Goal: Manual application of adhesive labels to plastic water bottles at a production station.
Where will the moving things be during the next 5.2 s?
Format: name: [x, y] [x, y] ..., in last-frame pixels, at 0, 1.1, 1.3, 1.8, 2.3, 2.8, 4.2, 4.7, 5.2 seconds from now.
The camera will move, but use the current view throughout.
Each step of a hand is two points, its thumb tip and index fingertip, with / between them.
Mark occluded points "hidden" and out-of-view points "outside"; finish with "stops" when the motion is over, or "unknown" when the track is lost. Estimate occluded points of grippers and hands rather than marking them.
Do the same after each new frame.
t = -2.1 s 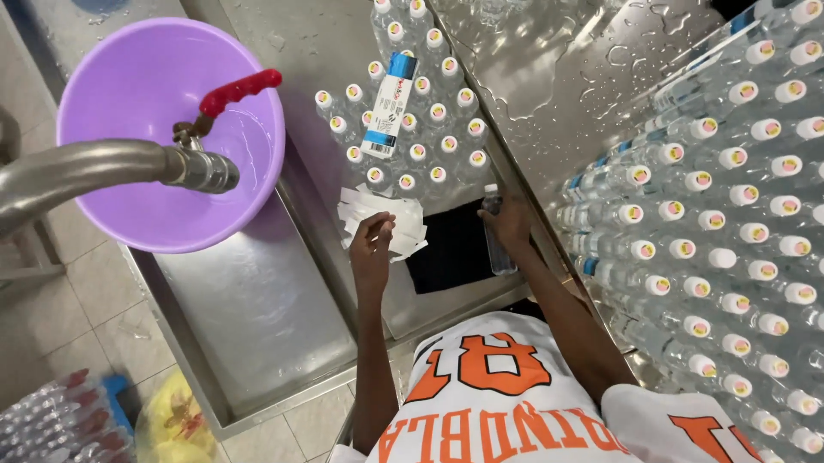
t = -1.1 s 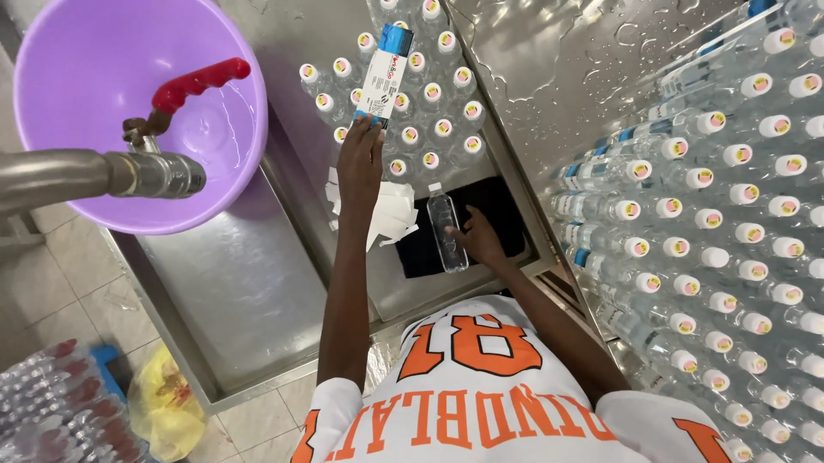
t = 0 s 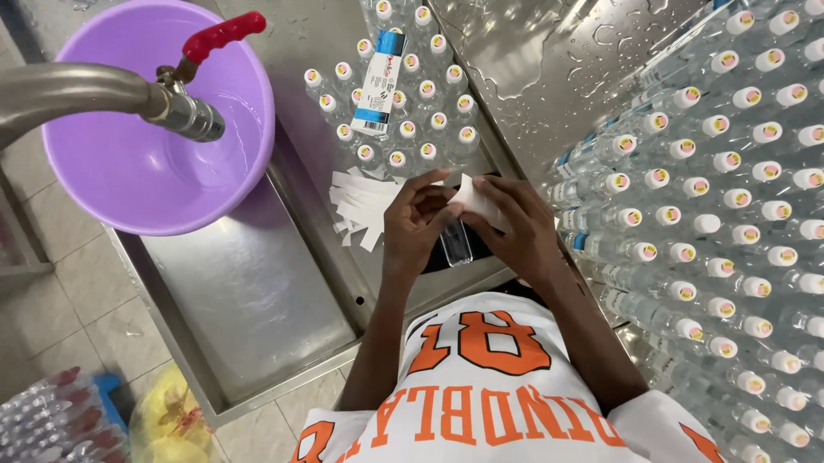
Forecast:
blue and white adhesive label: [476, 201] [496, 208] [459, 193] [469, 227] [468, 194] [447, 210] [459, 249] stops
white backing paper strip: hidden hidden hidden hidden hidden [425, 216] [381, 204] hidden hidden
left hand: [459, 206]/[442, 170] [481, 221]/[473, 196] [414, 189]/[406, 168] [470, 207]/[455, 175] [475, 229]/[463, 194] [385, 203]/[396, 200] [446, 253]/[446, 253] [444, 251]/[438, 255] [445, 254]/[439, 254]
right hand: [465, 213]/[475, 181] [524, 196]/[521, 196] [519, 215]/[519, 221] [481, 215]/[484, 200] [477, 211]/[481, 205] [476, 214]/[475, 217] [477, 263]/[476, 248] [475, 243]/[476, 246] [475, 244]/[477, 246]

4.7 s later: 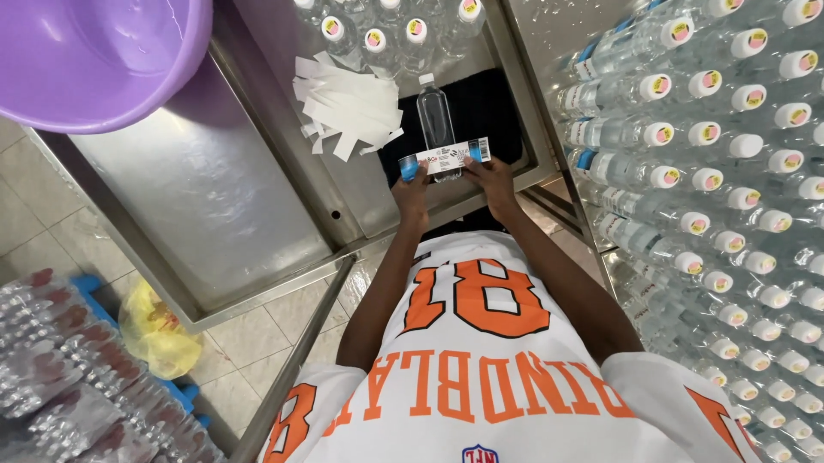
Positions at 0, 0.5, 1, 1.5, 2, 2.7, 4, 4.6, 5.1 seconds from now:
clear plastic water bottle: [436, 123] [436, 123] [436, 123] [436, 126] [428, 136] [429, 139] [494, 164] outside outside
blue and white adhesive label: [444, 158] [445, 160] [442, 161] [449, 156] [465, 133] [476, 154] [451, 152] outside hidden
left hand: [427, 163]/[421, 167] [428, 166]/[422, 165] [427, 166]/[423, 169] [423, 165]/[404, 160] [403, 96]/[382, 100] [449, 86]/[390, 68] [461, 156]/[464, 123] [433, 141]/[415, 96] [432, 154]/[420, 123]
right hand: [463, 155]/[464, 158] [464, 156]/[466, 158] [457, 158]/[460, 166] [442, 156]/[478, 146] [471, 172]/[498, 134] [481, 157]/[474, 114] [492, 203]/[511, 122] outside outside

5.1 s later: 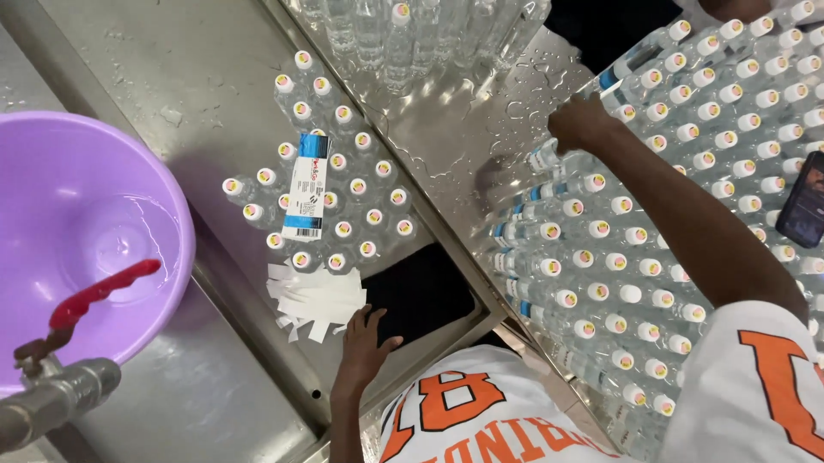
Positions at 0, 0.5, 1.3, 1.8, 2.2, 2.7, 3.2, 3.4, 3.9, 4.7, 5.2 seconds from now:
clear plastic water bottle: [521, 35] [525, 38] [440, 294] [380, 327] [413, 311] [374, 357] [379, 385] stops
blue and white adhesive label: hidden hidden [302, 199] [302, 199] [302, 199] [302, 199] [301, 200] [304, 207] [407, 296] [411, 350] [420, 347]
left hand: [399, 337]/[384, 310] [400, 337]/[383, 312] [384, 372]/[380, 350] [347, 356]/[347, 341] [328, 333]/[323, 322] [319, 242]/[314, 229] [300, 238]/[296, 235] [293, 246]/[290, 242] [369, 307]/[353, 287] [408, 337]/[392, 328] [419, 345]/[413, 332]
right hand: [559, 158]/[561, 137] [510, 36]/[542, 18] [428, 273]/[457, 248] [375, 317]/[392, 290] [410, 295]/[436, 271] [372, 323]/[392, 285] [446, 293]/[443, 280] [443, 303]/[440, 301] [415, 328]/[407, 321] [418, 353]/[414, 332] [428, 338]/[424, 328]

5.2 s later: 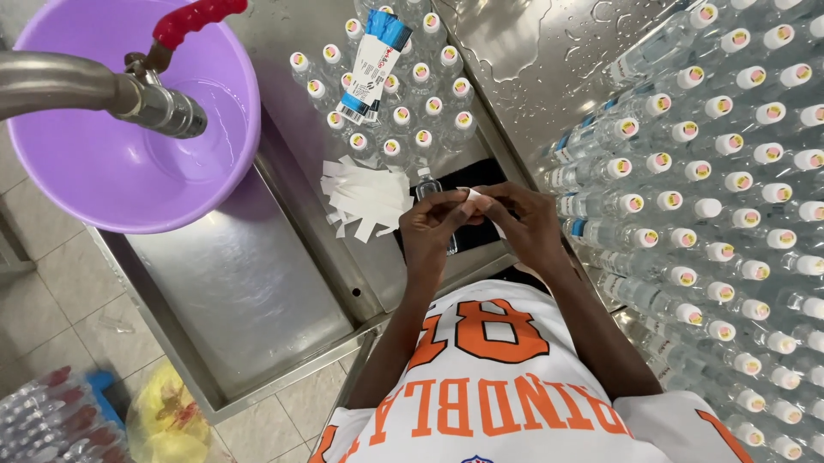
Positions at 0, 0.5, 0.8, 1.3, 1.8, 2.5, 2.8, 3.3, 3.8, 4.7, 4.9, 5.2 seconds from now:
blue and white adhesive label: [472, 195] [478, 199] [488, 192] [439, 201] [476, 194] [443, 225] [451, 207] [455, 213] [433, 242] [442, 237] stops
white backing paper strip: hidden hidden hidden hidden hidden hidden [411, 208] [371, 193] hidden hidden hidden hidden
left hand: [470, 205]/[465, 193] [478, 207]/[472, 196] [463, 202]/[461, 189] [419, 188]/[401, 174] [433, 212]/[431, 199] [434, 209]/[448, 199] [346, 197]/[358, 190] [395, 214]/[416, 219] [416, 243]/[415, 247] [431, 241]/[426, 249] stops
right hand: [481, 198]/[476, 191] [486, 197]/[478, 197] [516, 176]/[511, 180] [523, 206]/[519, 196] [511, 180]/[505, 177] [454, 217]/[451, 216] [501, 205]/[498, 200] [467, 242]/[456, 236] [489, 254]/[482, 248] [457, 230]/[462, 234] stops

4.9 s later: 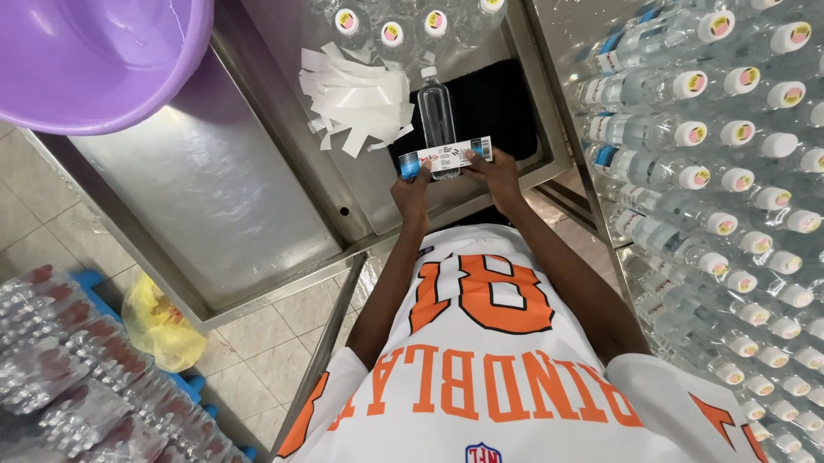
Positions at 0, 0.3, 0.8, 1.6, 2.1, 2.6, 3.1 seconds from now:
clear plastic water bottle: [436, 120] [436, 120] [436, 120] [468, 167] [486, 204] [595, 294] [791, 196]
blue and white adhesive label: [445, 157] [446, 158] [443, 156] [473, 133] [486, 148] [497, 177] [552, 123]
left hand: [433, 159]/[427, 170] [433, 160]/[428, 172] [432, 159]/[427, 167] [420, 99]/[411, 99] [463, 109]/[436, 105] [497, 105]/[472, 76] [562, 170]/[536, 104]
right hand: [465, 149]/[469, 153] [464, 151]/[468, 153] [457, 152]/[461, 154] [479, 164]/[523, 120] [470, 164]/[482, 117] [525, 154]/[540, 97] [627, 115]/[712, 70]

